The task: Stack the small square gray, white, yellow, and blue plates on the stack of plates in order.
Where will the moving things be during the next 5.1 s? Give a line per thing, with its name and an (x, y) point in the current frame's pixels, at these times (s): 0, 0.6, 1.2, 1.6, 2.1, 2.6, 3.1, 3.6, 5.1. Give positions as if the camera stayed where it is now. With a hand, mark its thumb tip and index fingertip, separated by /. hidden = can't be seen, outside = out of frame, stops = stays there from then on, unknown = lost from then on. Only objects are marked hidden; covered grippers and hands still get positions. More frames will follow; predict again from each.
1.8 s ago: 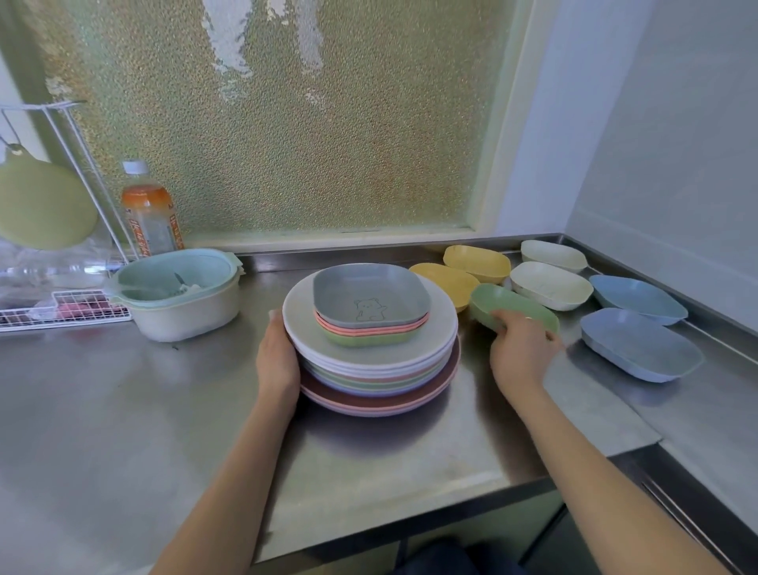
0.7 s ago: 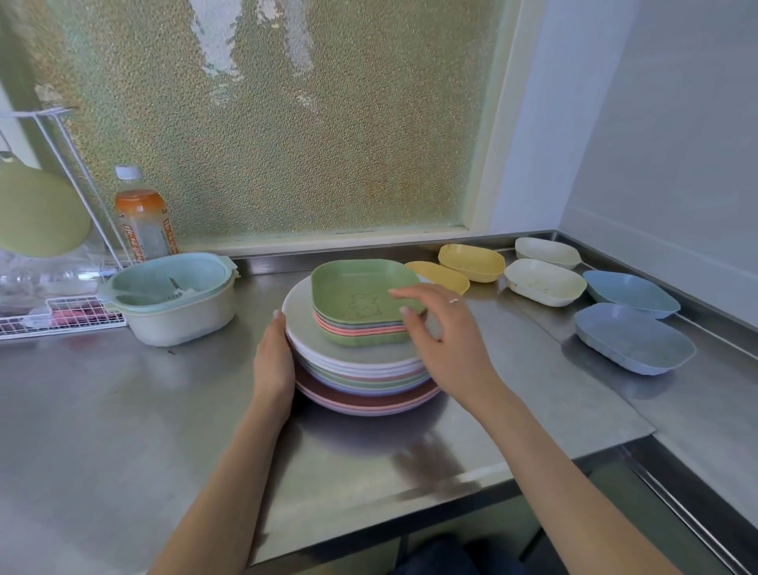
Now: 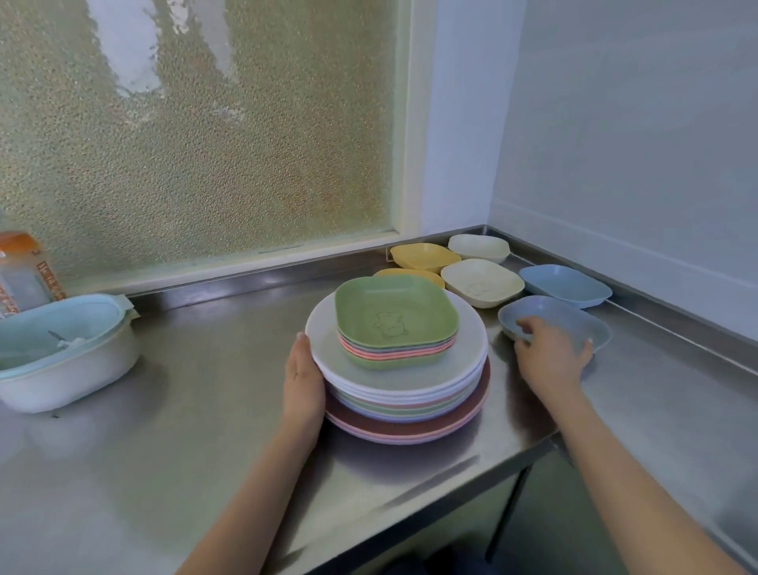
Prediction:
gray square plate: (554, 324) (489, 258) (395, 304) (391, 304) (391, 304) (391, 304) (391, 304) hidden hidden
white square plate: (482, 282) (482, 282) (482, 282) (482, 282) (481, 277) (462, 251) (402, 286) (403, 311) (403, 311)
left hand: (302, 335)/(318, 325) (320, 313)/(342, 327) (318, 315)/(338, 323) (316, 316)/(336, 323) (319, 322)/(335, 333) (321, 328)/(333, 338) (321, 327)/(335, 332) (315, 316)/(330, 329) (395, 279)/(414, 267)
right hand: (526, 338)/(519, 329) (506, 281)/(492, 271) (408, 336)/(391, 336) (406, 325)/(391, 320) (471, 305)/(472, 283) (488, 270)/(481, 271) (461, 307)/(446, 307) (468, 321)/(450, 320) (464, 269)/(478, 261)

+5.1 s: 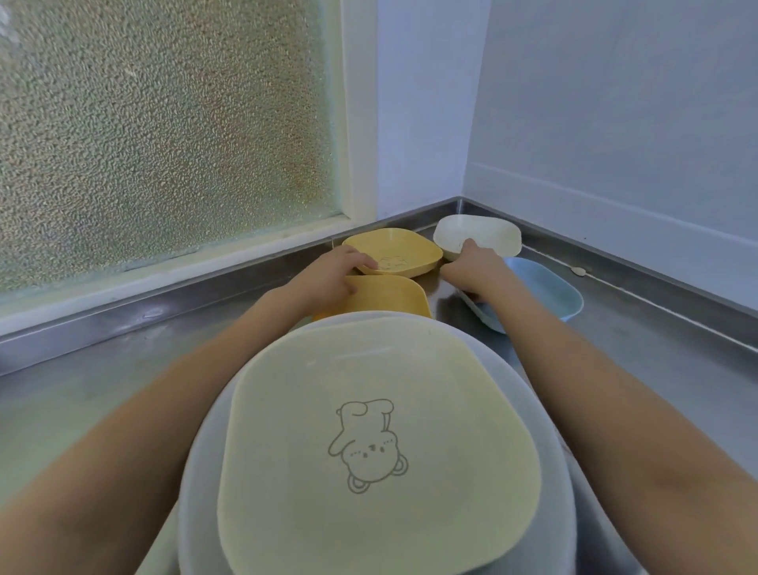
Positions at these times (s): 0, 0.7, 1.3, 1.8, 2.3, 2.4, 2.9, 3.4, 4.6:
white square plate: (477, 236) (450, 277) (429, 230) (338, 356) (338, 476) (352, 471) (358, 472) outside hidden
yellow square plate: (392, 251) (365, 235) (269, 244) (32, 379) outside outside outside hidden outside
yellow square plate: (377, 296) (339, 291) (282, 315) (118, 465) outside outside hidden hidden hidden
left hand: (349, 290)/(375, 268) (320, 256)/(329, 257) (255, 262)/(259, 262) (109, 346)/(122, 336) outside/(0, 445) outside outside outside (235, 446)/(245, 356)
right hand: (447, 267)/(463, 253) (462, 307)/(463, 309) (473, 260)/(462, 263) (367, 463)/(356, 444) outside/(288, 558) outside/(287, 565) outside/(293, 547) outside (481, 445)/(456, 363)

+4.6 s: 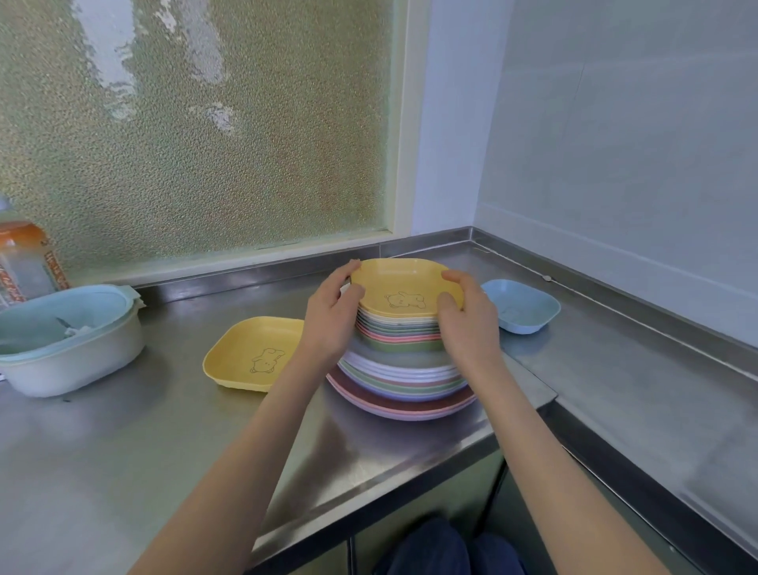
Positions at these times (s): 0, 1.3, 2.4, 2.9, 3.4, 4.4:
yellow square plate: (406, 287) (403, 310) (403, 310) hidden hidden hidden
yellow square plate: (257, 353) (266, 333) (265, 326) (399, 265) (411, 279) (411, 281)
blue square plate: (521, 306) (401, 263) (412, 285) (412, 285) hidden hidden
left hand: (358, 286)/(360, 261) (314, 357)/(304, 359) (214, 348)/(220, 358) (337, 246)/(336, 252) (351, 268)/(342, 274) (333, 308)/(328, 299)
right hand: (446, 292)/(442, 270) (445, 278)/(440, 286) (493, 309)/(469, 300) (490, 309)/(467, 299) (491, 308)/(476, 295) (484, 302)/(469, 300)

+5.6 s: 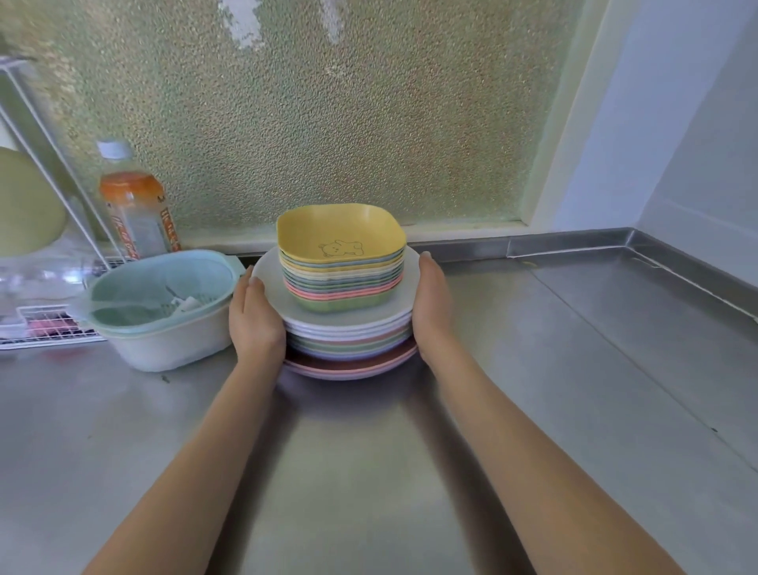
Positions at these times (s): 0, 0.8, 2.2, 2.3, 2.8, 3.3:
left hand: (252, 281)/(261, 262) (258, 261)/(256, 243) (279, 211)/(282, 225) (285, 207)/(298, 225) (275, 206)/(286, 202) (273, 208)/(277, 202)
right hand: (421, 253)/(411, 253) (420, 249)/(418, 245) (383, 222)/(394, 211) (379, 223)/(390, 211) (391, 224)/(393, 219) (393, 221)/(395, 205)

